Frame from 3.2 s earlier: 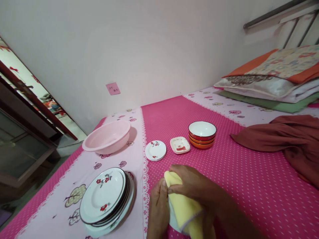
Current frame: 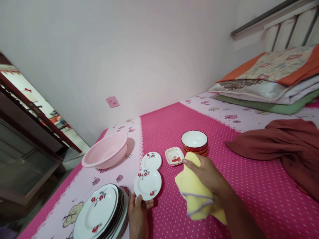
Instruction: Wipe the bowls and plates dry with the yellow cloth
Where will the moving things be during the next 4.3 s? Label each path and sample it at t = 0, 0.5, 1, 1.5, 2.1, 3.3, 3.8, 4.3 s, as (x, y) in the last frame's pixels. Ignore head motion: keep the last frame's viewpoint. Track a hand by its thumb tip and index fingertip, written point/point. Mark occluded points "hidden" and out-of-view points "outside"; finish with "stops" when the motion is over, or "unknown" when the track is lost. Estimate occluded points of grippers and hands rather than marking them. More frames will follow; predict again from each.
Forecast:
yellow cloth: (197, 191) (201, 189) (201, 191) (201, 193) (200, 194) (199, 194) (199, 194) (199, 199)
small white plate with red flowers: (148, 184) (150, 164) stops
left hand: (143, 192)/(139, 191) (143, 171)/(143, 170) (141, 165)/(142, 166) (146, 165)/(141, 166) (162, 169)/(149, 152) (162, 170)/(151, 150) (167, 228)/(160, 215) (86, 216)/(71, 227)
right hand: (182, 159)/(184, 161) (187, 158)/(189, 161) (185, 161)/(186, 164) (183, 164)/(184, 164) (182, 164)/(183, 164) (182, 165)/(183, 164) (186, 163)/(189, 166) (183, 167)/(186, 172)

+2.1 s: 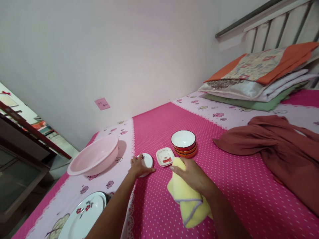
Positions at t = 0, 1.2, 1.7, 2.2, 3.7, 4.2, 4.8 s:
yellow cloth: (188, 195) (187, 195) (188, 195) (188, 200) (189, 202) (187, 206) (186, 193)
small white plate with red flowers: (82, 216) (82, 216) (82, 216) (82, 216) hidden (141, 176) (142, 197)
left hand: (154, 171)/(141, 154) (154, 172)/(143, 152) (156, 235)/(150, 221) (69, 232)/outside unknown
right hand: (171, 166)/(172, 166) (171, 167)/(172, 166) (175, 165)/(179, 167) (173, 169)/(176, 174) (176, 168)/(180, 173) (177, 181)/(179, 181) (178, 169)/(184, 173)

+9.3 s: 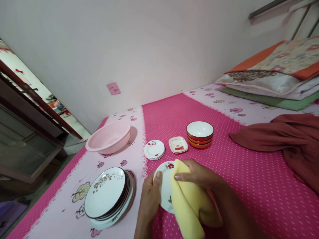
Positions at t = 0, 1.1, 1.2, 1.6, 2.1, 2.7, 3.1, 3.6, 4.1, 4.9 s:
yellow cloth: (192, 199) (189, 196) (186, 195) (178, 189) (187, 187) (185, 198) (175, 192) (186, 196) (183, 195) (178, 194)
small white plate with red flowers: (170, 187) (168, 178) (166, 175) (160, 162) (167, 168) (169, 187) (156, 170) (166, 183) (149, 172) (159, 165)
left hand: (161, 169)/(167, 172) (160, 170)/(168, 178) (159, 168)/(165, 173) (156, 168)/(158, 164) (164, 171)/(164, 166) (166, 172)/(168, 169) (149, 168)/(150, 165) (153, 168)/(158, 169) (136, 172)/(143, 170) (151, 168)/(153, 172)
right hand: (174, 176)/(170, 173) (172, 172)/(169, 165) (171, 169)/(169, 163) (167, 159)/(170, 152) (178, 153)/(176, 155) (168, 166)/(168, 165) (164, 158)/(162, 157) (169, 170)/(166, 166) unknown

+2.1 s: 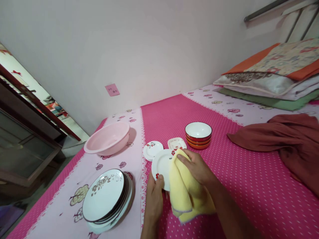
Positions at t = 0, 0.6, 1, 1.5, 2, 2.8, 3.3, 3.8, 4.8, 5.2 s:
yellow cloth: (186, 188) (184, 199) (174, 193) (185, 197) (182, 196) (177, 195) (178, 192) (165, 186) (175, 188) (168, 199)
small white plate with red flowers: (166, 169) (168, 188) (155, 172) (165, 184) (148, 173) (158, 166) (160, 161) (146, 175) (158, 186) (152, 176)
left hand: (163, 172)/(163, 167) (164, 173)/(167, 170) (148, 169)/(149, 167) (152, 170)/(157, 170) (135, 174)/(143, 172) (150, 170)/(152, 174) (157, 169)/(155, 167) (137, 179)/(143, 161) (150, 195)/(158, 170) (153, 185)/(158, 167)
right hand: (176, 154)/(175, 156) (167, 168)/(167, 167) (163, 159)/(161, 158) (168, 172)/(165, 168) unknown

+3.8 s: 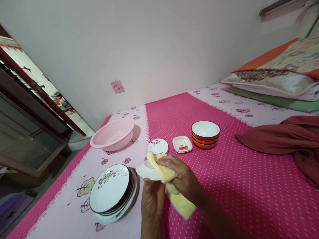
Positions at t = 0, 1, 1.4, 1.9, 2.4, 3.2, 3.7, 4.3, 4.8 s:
yellow cloth: (172, 183) (182, 186) (176, 196) (192, 202) (189, 203) (205, 186) (214, 174) stops
small white plate with red flowers: (152, 171) (164, 183) (158, 172) (168, 171) (166, 170) (175, 167) (156, 149) (156, 146) (156, 146)
left hand: (144, 175)/(149, 157) (157, 190)/(163, 167) (160, 181)/(164, 164) (180, 184)/(159, 154) (175, 177)/(151, 158) (164, 170)/(161, 175) (148, 152)/(149, 155) (149, 149)/(148, 150) (148, 149)/(147, 150)
right hand: (166, 174)/(156, 164) (175, 170)/(169, 169) (172, 177)/(168, 177) (177, 181)/(171, 170) (170, 169)/(167, 160) (192, 153)/(190, 149) (212, 139)/(207, 138) (211, 139)/(206, 138) (210, 139)/(205, 138)

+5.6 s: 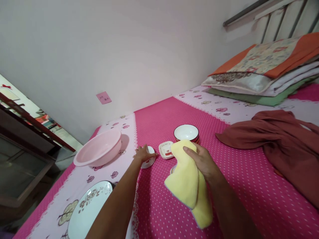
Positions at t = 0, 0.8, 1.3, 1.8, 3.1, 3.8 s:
yellow cloth: (189, 181) (188, 186) (185, 201) (184, 202) (184, 207) (188, 201)
left hand: (157, 155)/(147, 145) (157, 185)/(156, 194) (150, 209)/(152, 218) (151, 207)/(152, 214) outside (81, 224)/outside
right hand: (182, 147)/(181, 146) (176, 154)/(174, 151) (154, 198)/(152, 188) (172, 204)/(170, 188) (166, 220)/(166, 205) (171, 220)/(167, 206)

